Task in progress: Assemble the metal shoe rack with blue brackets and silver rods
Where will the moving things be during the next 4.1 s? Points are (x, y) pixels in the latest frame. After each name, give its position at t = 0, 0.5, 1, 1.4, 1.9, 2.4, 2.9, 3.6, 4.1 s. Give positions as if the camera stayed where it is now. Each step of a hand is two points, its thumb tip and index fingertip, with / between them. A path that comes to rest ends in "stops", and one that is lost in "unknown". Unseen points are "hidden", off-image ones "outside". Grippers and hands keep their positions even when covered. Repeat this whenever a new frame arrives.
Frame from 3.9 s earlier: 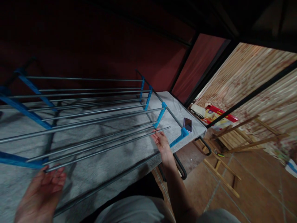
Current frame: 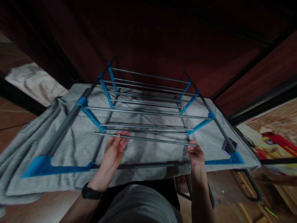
silver metal rod: (145, 139) (142, 134) (131, 115) (153, 111) (157, 133) (155, 139) (155, 135) (156, 133) (156, 133)
left hand: (122, 134)/(121, 134) (124, 133)/(124, 129) (142, 127)/(141, 114) (149, 128)/(151, 116) (152, 138)/(155, 131) (147, 143)/(148, 137) (145, 140)/(145, 137) (146, 138)/(145, 135) (148, 137)/(146, 135)

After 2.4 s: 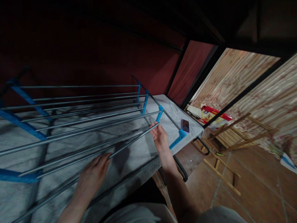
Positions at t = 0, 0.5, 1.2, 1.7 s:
silver metal rod: (116, 153) (116, 149) (118, 146) (118, 146)
left hand: (109, 161)/(111, 154) (106, 159)/(106, 156) (107, 157)/(107, 154) (108, 155)/(108, 153)

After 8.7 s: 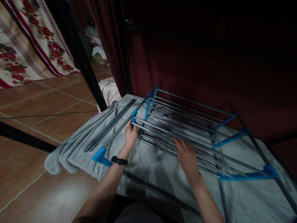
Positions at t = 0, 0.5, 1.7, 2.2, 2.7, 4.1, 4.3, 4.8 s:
left hand: (138, 123)/(137, 122) (131, 123)/(134, 121) (133, 123)/(133, 121) unknown
right hand: (178, 147)/(173, 140) (178, 147)/(173, 140) (136, 126)/(135, 126) (133, 124)/(135, 125) (133, 124)/(135, 124) (139, 129)/(138, 126) (139, 129)/(138, 126) (141, 132)/(144, 131)

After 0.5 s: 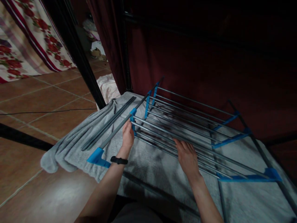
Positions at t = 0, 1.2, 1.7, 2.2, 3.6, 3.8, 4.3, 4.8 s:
right hand: (178, 148)/(173, 140) (134, 125)/(134, 125) (132, 124)/(134, 124) (131, 124)/(134, 123) (138, 128)/(137, 125) (138, 128)/(137, 125) (140, 131)/(143, 130) (143, 132)/(146, 132)

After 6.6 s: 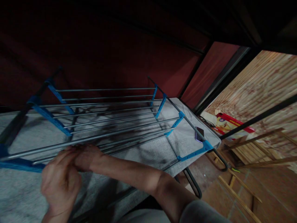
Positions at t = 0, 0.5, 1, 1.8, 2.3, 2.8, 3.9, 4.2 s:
left hand: (73, 167)/(72, 153) (126, 145)/(130, 137) (129, 138)/(130, 135) (129, 139)/(128, 136) (128, 138)/(127, 136) (129, 139)/(128, 141) (33, 183)/(31, 180) (37, 167)/(29, 163)
right hand: (66, 164)/(67, 162) (51, 169)/(56, 167) (103, 166)/(94, 165) (173, 127)/(173, 123) (173, 127)/(171, 125) (173, 128)/(172, 124) (161, 134)/(158, 129) (161, 134)/(158, 129)

